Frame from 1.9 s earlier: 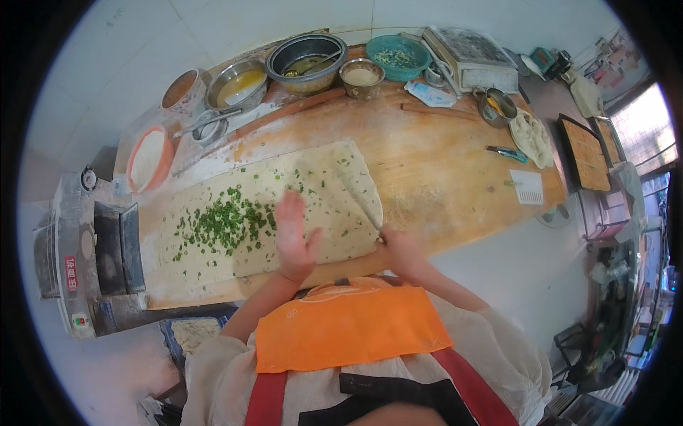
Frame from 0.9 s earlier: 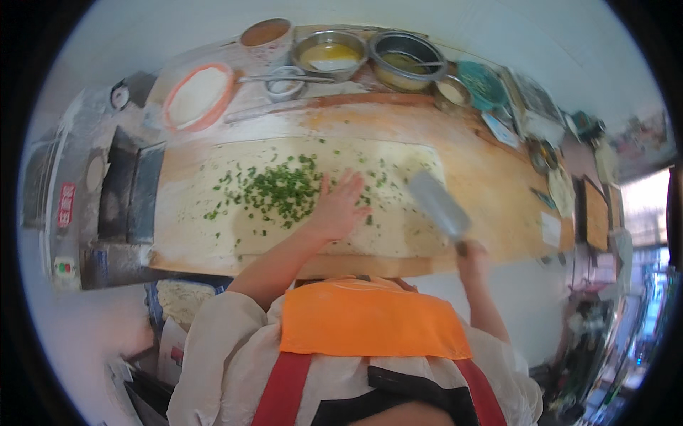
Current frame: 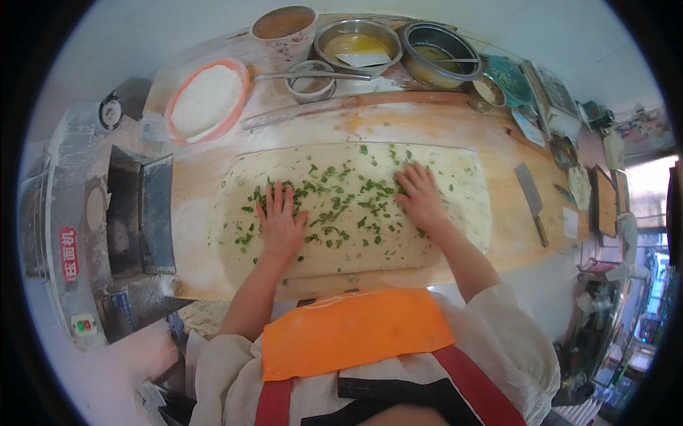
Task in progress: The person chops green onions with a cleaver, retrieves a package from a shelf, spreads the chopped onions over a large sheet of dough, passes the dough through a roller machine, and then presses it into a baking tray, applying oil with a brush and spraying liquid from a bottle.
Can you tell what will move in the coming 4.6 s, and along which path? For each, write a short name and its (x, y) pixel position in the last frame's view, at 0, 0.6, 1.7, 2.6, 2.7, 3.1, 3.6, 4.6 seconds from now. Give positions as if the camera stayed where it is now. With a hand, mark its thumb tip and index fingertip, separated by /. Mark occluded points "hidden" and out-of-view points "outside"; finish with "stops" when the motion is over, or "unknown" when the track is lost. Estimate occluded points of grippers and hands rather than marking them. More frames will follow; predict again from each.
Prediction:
large dough sheet: (350, 209) (350, 209) (350, 209) (351, 211) (346, 212) (338, 204) (313, 213) (265, 219)
left hand: (302, 212)/(287, 188) (264, 233)/(247, 213) (286, 184)/(266, 169) (474, 258)/(471, 252) (472, 262)/(469, 254) (445, 257)/(439, 253) (366, 271)/(359, 256) (222, 287)/(208, 272)
right hand: (399, 196)/(400, 173) (427, 145)/(438, 139) (374, 247)/(368, 218) (462, 160)/(464, 155) (465, 162)/(469, 159) (433, 136)/(435, 130) (338, 181)/(324, 165) (222, 133)/(226, 128)

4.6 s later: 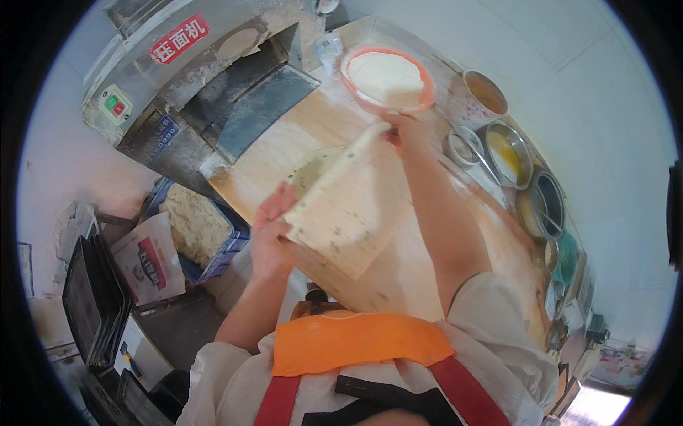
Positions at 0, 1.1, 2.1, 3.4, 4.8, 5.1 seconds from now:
large dough sheet: (344, 202) (334, 198) (355, 209) outside hidden hidden
left hand: (283, 220)/(282, 197) (326, 210)/(325, 177) (312, 189)/(307, 191) (167, 27)/(179, 5) unknown
right hand: (388, 117)/(390, 115) (407, 143)/(403, 140) (387, 248)/(404, 248) (257, 27)/(259, 30) (186, 69)/(188, 54) (172, 79)/(174, 61)

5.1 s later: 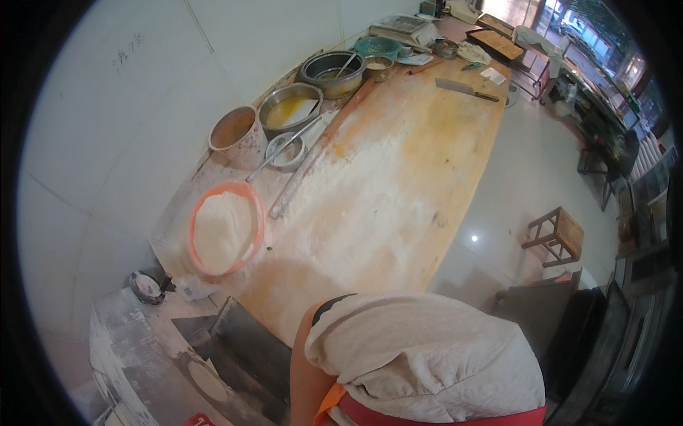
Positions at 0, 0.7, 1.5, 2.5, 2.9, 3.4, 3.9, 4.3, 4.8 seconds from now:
large dough sheet: hidden (249, 383) (253, 363) (305, 324) (273, 343) (326, 289) (312, 300) (342, 265) (333, 273)
right hand: outside (240, 372)/(244, 370) (268, 339)/(265, 330) (300, 223)/(289, 221) (262, 294)/(250, 275) (339, 199)/(327, 184) (298, 246)/(302, 234) (374, 236)/(364, 215) (243, 246)/(241, 245)

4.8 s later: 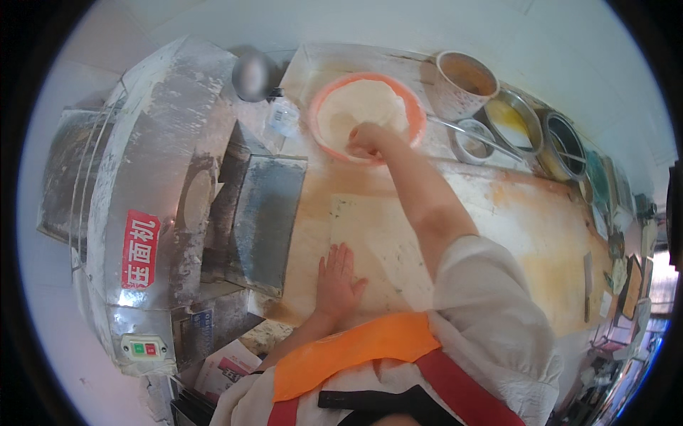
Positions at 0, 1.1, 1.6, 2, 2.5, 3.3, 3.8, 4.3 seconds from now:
large dough sheet: (379, 250) (393, 253) hidden (76, 180) (99, 170) (232, 218) (245, 218) (266, 225)
left hand: (364, 281)/(348, 250) (341, 224)/(318, 208) unknown
right hand: (354, 145)/(354, 141) (456, 239)/(448, 227) unknown

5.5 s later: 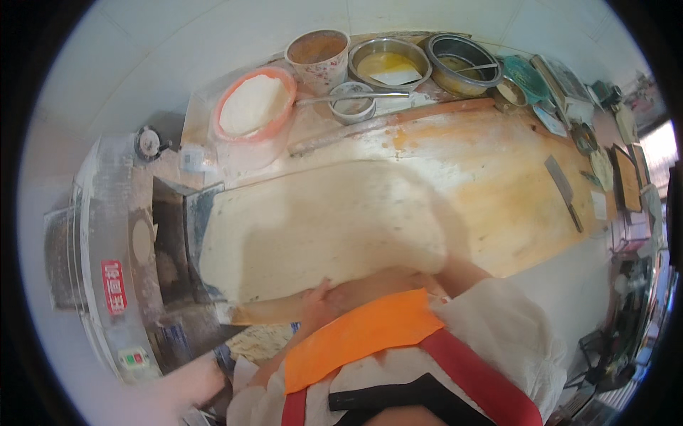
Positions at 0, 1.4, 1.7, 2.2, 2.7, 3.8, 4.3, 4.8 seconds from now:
large dough sheet: (326, 229) (407, 218) stops
long wooden rolling pin: (393, 118) (403, 223) (399, 250) (313, 198) (275, 221) (421, 239) (399, 172) (389, 149)
short wooden rolling pin: hidden hidden (529, 138) (506, 179) (511, 191) (530, 187) stops
left hand: (326, 281)/(334, 280) (249, 271)/(217, 264) (390, 260)/(395, 231) (311, 251)/(307, 245) (286, 254)/(278, 255) (331, 260)/(314, 233) (360, 173)/(352, 156) (296, 200)/(288, 188)
right hand: (373, 236)/(368, 220) (516, 126)/(516, 129) (524, 143)/(523, 140) (508, 197)/(507, 196) (514, 213)/(514, 212) (462, 207)/(474, 177) (414, 152)/(414, 139) (567, 163)/(567, 161)

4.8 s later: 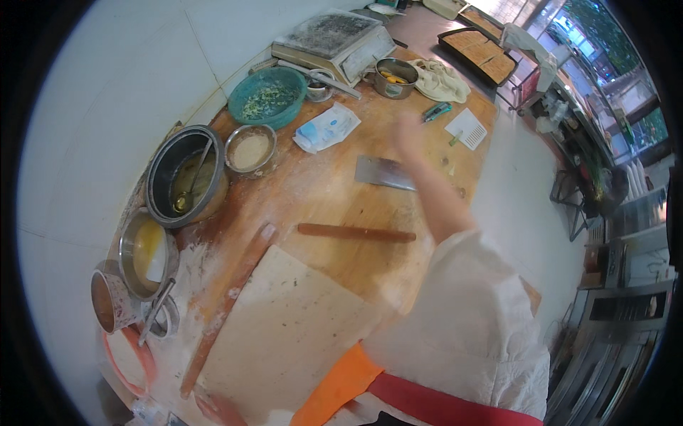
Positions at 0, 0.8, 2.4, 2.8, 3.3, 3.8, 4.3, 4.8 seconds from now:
teal utility knife: (435, 112) (330, 344) (386, 320) (392, 293) (400, 254) (406, 217) stops
strip of dough: hidden hidden (217, 372) (347, 250) (347, 250) (347, 250) (347, 196) (346, 192)
left hand: (209, 394)/(197, 389) (242, 420)/(227, 417) (201, 380)/(189, 358) (329, 350)/(328, 344) (314, 422)/(312, 419) outside (314, 368)/(311, 359) (332, 257)/(320, 244)
right hand: (390, 130)/(388, 126) (335, 343)/(317, 320) (385, 310)/(378, 281) (367, 298)/(365, 299) (309, 406)/(310, 396) (328, 406)/(333, 406) (376, 184)/(375, 175) (407, 95)/(402, 97)

